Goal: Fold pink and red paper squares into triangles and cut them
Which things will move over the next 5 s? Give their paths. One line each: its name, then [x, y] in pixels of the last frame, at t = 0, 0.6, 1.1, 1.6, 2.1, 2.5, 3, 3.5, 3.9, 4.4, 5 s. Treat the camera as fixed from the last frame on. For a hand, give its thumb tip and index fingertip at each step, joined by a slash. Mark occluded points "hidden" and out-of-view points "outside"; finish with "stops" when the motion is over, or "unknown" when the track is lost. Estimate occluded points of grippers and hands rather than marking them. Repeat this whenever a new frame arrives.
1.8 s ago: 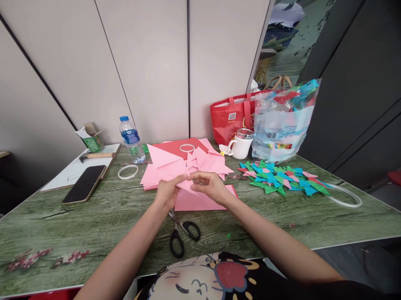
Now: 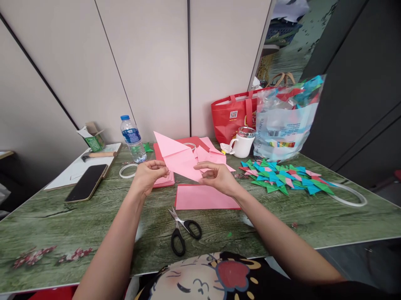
folded pink paper: [182, 159] [215, 156] stops
pink paper sheet: [206, 197] [210, 196] [211, 197] [207, 197] [206, 192] [195, 173] [192, 175] [195, 182] [195, 188] [199, 190] [202, 187]
left hand: [171, 170]/[168, 167] [192, 216]/[199, 185] [191, 212]/[197, 187] [191, 209]/[196, 187] [189, 187]/[193, 185] [177, 165]/[171, 159] [192, 181]/[184, 155] [191, 181]/[195, 162] [187, 168]/[191, 168] [190, 173]/[183, 162] [188, 171]/[183, 154]
right hand: [200, 183]/[194, 170] [231, 164]/[226, 155] [208, 194]/[203, 183] [209, 213]/[196, 188] [204, 203]/[199, 192] [201, 179]/[208, 184] [195, 186]/[189, 179] [191, 189]/[193, 183] [193, 180]/[194, 174] [196, 178]/[194, 171] [199, 174]/[197, 169]

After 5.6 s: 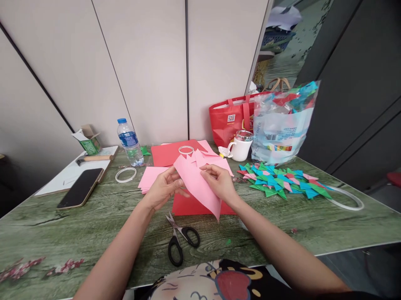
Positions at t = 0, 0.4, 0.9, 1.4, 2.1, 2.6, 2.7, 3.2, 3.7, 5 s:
pink paper sheet: [199, 185] [197, 186] [199, 196] stops
left hand: [186, 182]/[188, 162] [191, 191]/[177, 153] [199, 194]/[175, 156] [186, 175]/[180, 158] [188, 179]/[187, 175] [189, 179]/[188, 177] [187, 178]/[188, 177] [186, 176]/[187, 177] [182, 173]/[185, 172] [179, 172]/[181, 171]
right hand: [202, 173]/[200, 170] [201, 174]/[199, 170] [198, 177]/[194, 176] [196, 181]/[195, 180] [196, 181]/[193, 182] stops

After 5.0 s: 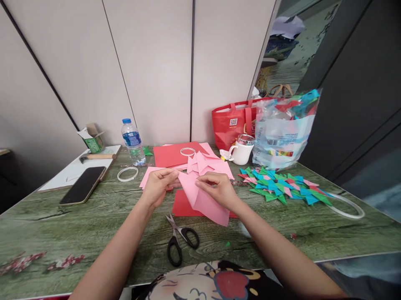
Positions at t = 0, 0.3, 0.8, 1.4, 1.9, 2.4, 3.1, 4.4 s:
pink paper sheet: [202, 197] [202, 198] [202, 198] [203, 199] [204, 195] [204, 192] [200, 198] [188, 227]
left hand: [181, 173]/[183, 172] [181, 172]/[182, 172] [190, 180]/[190, 184] [191, 180]/[191, 184] [195, 186]/[196, 190] [199, 186]/[204, 194] [194, 183]/[195, 192] [195, 201]/[177, 202]
right hand: [198, 183]/[195, 185] [198, 183]/[195, 184] [197, 183]/[195, 183] [197, 184]/[195, 180] [200, 178]/[199, 175] [203, 174]/[204, 171] [201, 177]/[202, 172] [202, 189]/[200, 193]

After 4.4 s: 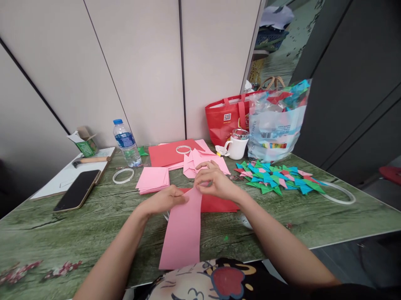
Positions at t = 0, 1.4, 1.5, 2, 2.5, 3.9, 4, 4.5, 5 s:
pink paper sheet: [185, 225] [196, 205] [195, 197] [178, 176] [185, 173] [191, 188] [191, 189] [193, 188] [195, 189]
left hand: [191, 199]/[173, 201] [191, 186]/[186, 199] [186, 180]/[185, 191] [168, 165]/[167, 169] [180, 170]/[183, 166] [186, 194]/[181, 192] [186, 191]/[180, 188] [180, 175]/[176, 171] [179, 171]/[175, 165]
right hand: [198, 187]/[196, 190] [199, 168]/[201, 167] [201, 165]/[201, 160] [196, 191]/[192, 185] [189, 189]/[194, 182] [197, 176]/[197, 176] [193, 178]/[195, 177] [193, 177]/[189, 178] [193, 177]/[194, 181]

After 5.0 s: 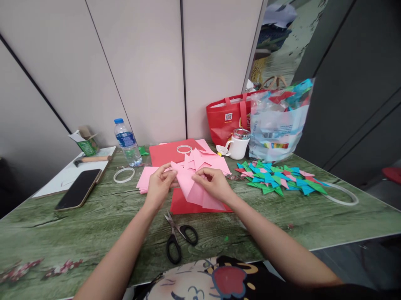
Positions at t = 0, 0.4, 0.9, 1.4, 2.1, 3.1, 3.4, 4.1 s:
pink paper sheet: [195, 189] [197, 197] [197, 194] [197, 192] [198, 191] stops
left hand: [180, 171]/[176, 165] [188, 178]/[185, 165] [182, 175]/[179, 163] [183, 176]/[178, 166] [184, 179]/[179, 169] [179, 171]/[181, 169] stops
right hand: [194, 177]/[195, 180] [189, 183]/[190, 186] [192, 182]/[193, 182] [193, 179]/[189, 177] [194, 178]/[190, 175] stops

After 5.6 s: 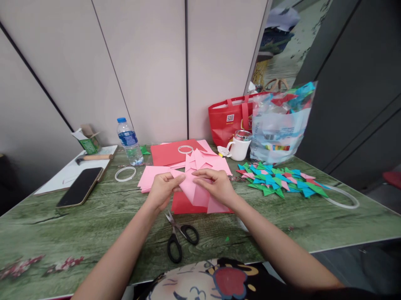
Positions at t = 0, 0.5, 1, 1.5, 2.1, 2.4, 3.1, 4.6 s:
pink paper sheet: [199, 192] [199, 193] [201, 189] [201, 188] [198, 191] [198, 196] [194, 215] [189, 211]
left hand: [188, 177]/[188, 177] [187, 176]/[189, 177] [195, 184]/[193, 193] [197, 183]/[198, 191] [194, 181]/[194, 187] [195, 183]/[194, 191] [199, 197]/[183, 205] [193, 189]/[185, 198]
right hand: [195, 181]/[191, 175] [195, 180]/[193, 177] [199, 174]/[198, 170] [201, 171]/[201, 168] [198, 174]/[199, 170] [197, 177]/[199, 171] [193, 187]/[193, 179] [193, 187]/[188, 181]

